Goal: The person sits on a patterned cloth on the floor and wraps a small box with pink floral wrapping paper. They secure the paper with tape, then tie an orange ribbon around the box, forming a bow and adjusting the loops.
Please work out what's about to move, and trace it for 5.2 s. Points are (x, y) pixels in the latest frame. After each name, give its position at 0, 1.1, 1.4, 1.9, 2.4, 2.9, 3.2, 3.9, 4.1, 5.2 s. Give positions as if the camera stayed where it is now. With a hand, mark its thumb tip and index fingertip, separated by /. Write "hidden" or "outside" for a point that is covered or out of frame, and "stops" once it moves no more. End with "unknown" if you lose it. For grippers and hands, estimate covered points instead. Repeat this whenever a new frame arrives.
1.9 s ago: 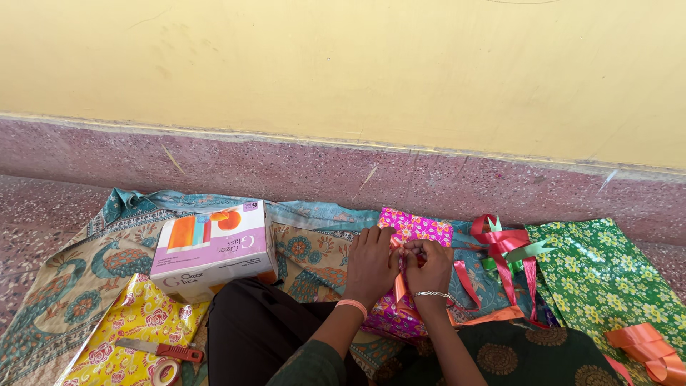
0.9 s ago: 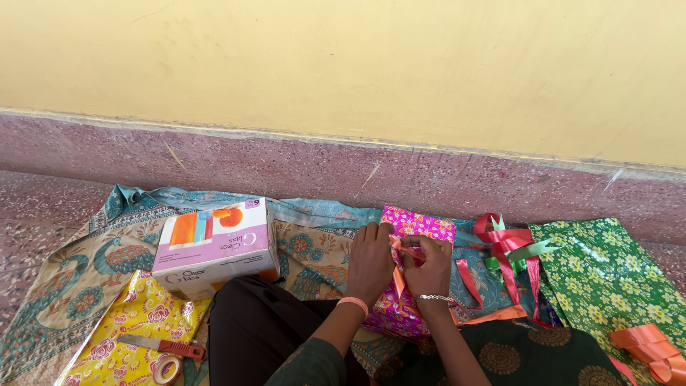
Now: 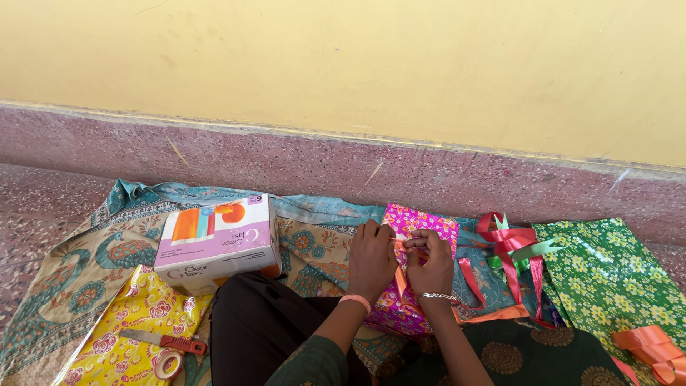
long orange ribbon: (401, 268) (400, 268) (401, 273) (411, 258) (407, 260) (405, 260) (406, 259) (405, 266) stops
piece of clear tape: hidden hidden hidden hidden hidden hidden (276, 197) (403, 239) stops
left hand: (391, 243)/(390, 237) (397, 244)/(398, 242) (397, 245)/(392, 244) (398, 245)/(391, 242) (396, 243)/(391, 240) (395, 242)/(389, 239) (395, 243)/(389, 240) (391, 243)/(387, 239) (392, 244)/(387, 239) (389, 265)/(389, 257)
right hand: (411, 250)/(413, 236) (409, 249)/(411, 239) (410, 247)/(410, 239) (299, 225)/(298, 222) (271, 233)/(271, 230) (272, 228)/(275, 229) (281, 221)/(281, 224) (416, 246)/(418, 247) (418, 249)/(419, 253) (415, 250)/(413, 249)

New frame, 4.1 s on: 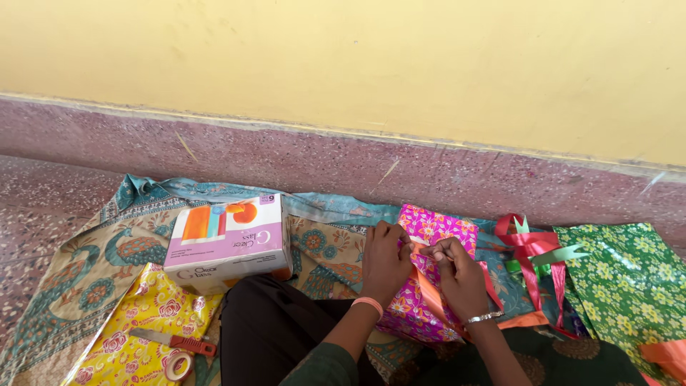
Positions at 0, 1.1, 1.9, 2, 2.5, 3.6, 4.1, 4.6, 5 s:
long orange ribbon: (423, 270) (420, 274) (429, 248) (432, 252) (425, 264) (431, 270) (439, 272) (431, 269) (436, 261)
left hand: (409, 246)/(404, 241) (405, 269)/(405, 260) (412, 219)/(411, 222) (422, 228)/(420, 231) (417, 241)/(412, 249) (429, 248)/(423, 251) (431, 253)/(423, 253) stops
right hand: (437, 252)/(437, 256) (434, 254)/(431, 252) (445, 251)/(443, 253) (446, 251)/(445, 251) (448, 250)/(448, 252) (448, 263)/(443, 258) (465, 260)/(460, 261) (445, 254)/(465, 250) (447, 252)/(465, 247)

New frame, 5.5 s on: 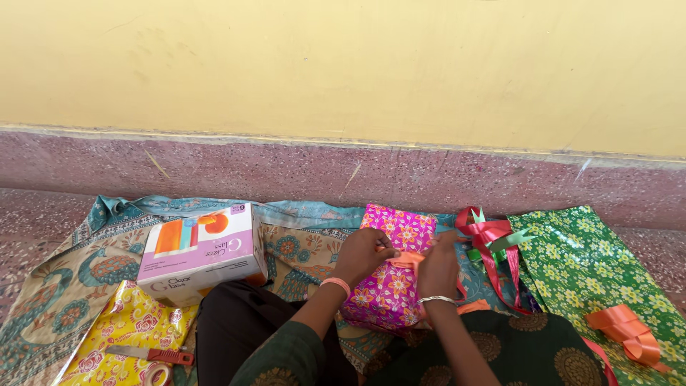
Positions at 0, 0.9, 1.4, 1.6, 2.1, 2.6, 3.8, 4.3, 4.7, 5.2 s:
long orange ribbon: (408, 259) (414, 265) (395, 261) stops
right hand: (435, 247)/(441, 240) (448, 235)/(451, 231) (405, 249)/(404, 249) (410, 255)/(411, 256) (405, 254)/(409, 254) (405, 253)/(410, 255) (400, 259)/(404, 257) stops

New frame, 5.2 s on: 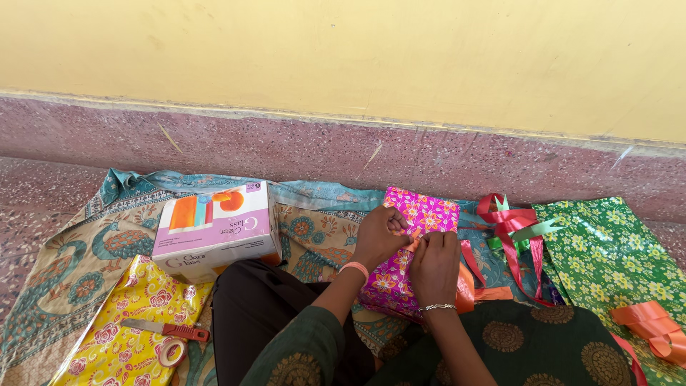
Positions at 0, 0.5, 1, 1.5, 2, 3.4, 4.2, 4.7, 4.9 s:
right hand: (421, 239)/(426, 240) (421, 239)/(426, 241) (423, 241)/(426, 243) (421, 242)/(423, 243) (428, 246)/(423, 240) (430, 249)/(425, 237) (427, 252)/(422, 234) (433, 247)/(431, 230) (439, 245)/(435, 227)

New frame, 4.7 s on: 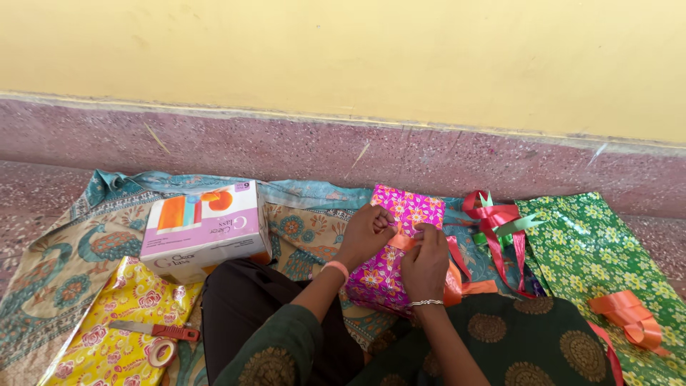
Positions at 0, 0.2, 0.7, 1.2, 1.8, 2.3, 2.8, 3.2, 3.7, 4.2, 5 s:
long orange ribbon: (401, 241) (405, 244) (419, 249) (420, 248) (421, 245) (422, 242) (425, 244) (424, 232) (421, 219) stops
left hand: (398, 232)/(390, 224) (397, 230)/(393, 220) (399, 230)/(388, 204) (402, 237)/(390, 206) (400, 238)/(390, 206) (400, 238)/(390, 206) (403, 242)/(394, 207) (403, 243)/(401, 222) (410, 244)/(405, 239) (405, 240)/(401, 240) (403, 237)/(400, 238)
right hand: (420, 245)/(418, 229) (426, 243)/(422, 226) (429, 241)/(448, 262) (438, 259)/(443, 252) (436, 238)/(439, 231) (446, 225)/(448, 228) (452, 229)/(446, 236) (455, 202)/(437, 204) (443, 188)/(435, 172) (424, 170)/(440, 144) (425, 196)/(431, 198)

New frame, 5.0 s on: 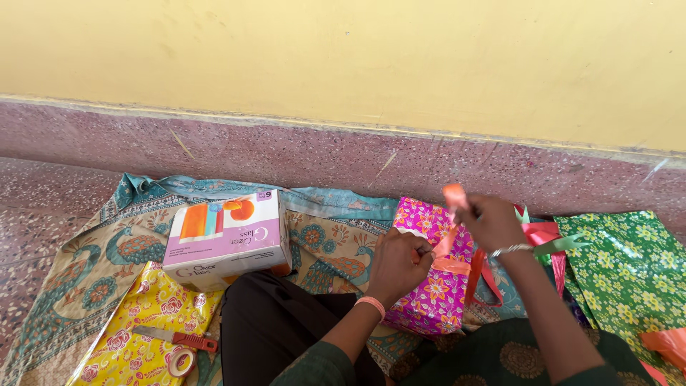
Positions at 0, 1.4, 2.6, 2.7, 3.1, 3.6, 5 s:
box wrapped in pink floral paper: (430, 266) (430, 266) (430, 266) (430, 266) (433, 266) (429, 271) (405, 267)
long orange ribbon: (447, 241) (445, 250) (438, 241) (438, 241) (438, 242) (439, 246) (394, 234)
left hand: (432, 256)/(428, 257) (434, 256)/(430, 258) (432, 255)/(427, 251) (432, 255)/(426, 252) (433, 259)/(423, 242) (434, 261)/(395, 215) (390, 247)/(369, 214)
right hand: (456, 211)/(462, 213) (446, 244)/(445, 239) (430, 223)/(448, 195) (431, 222)/(450, 200) (434, 219)/(449, 207) (441, 223)/(461, 219) (466, 217)/(451, 219)

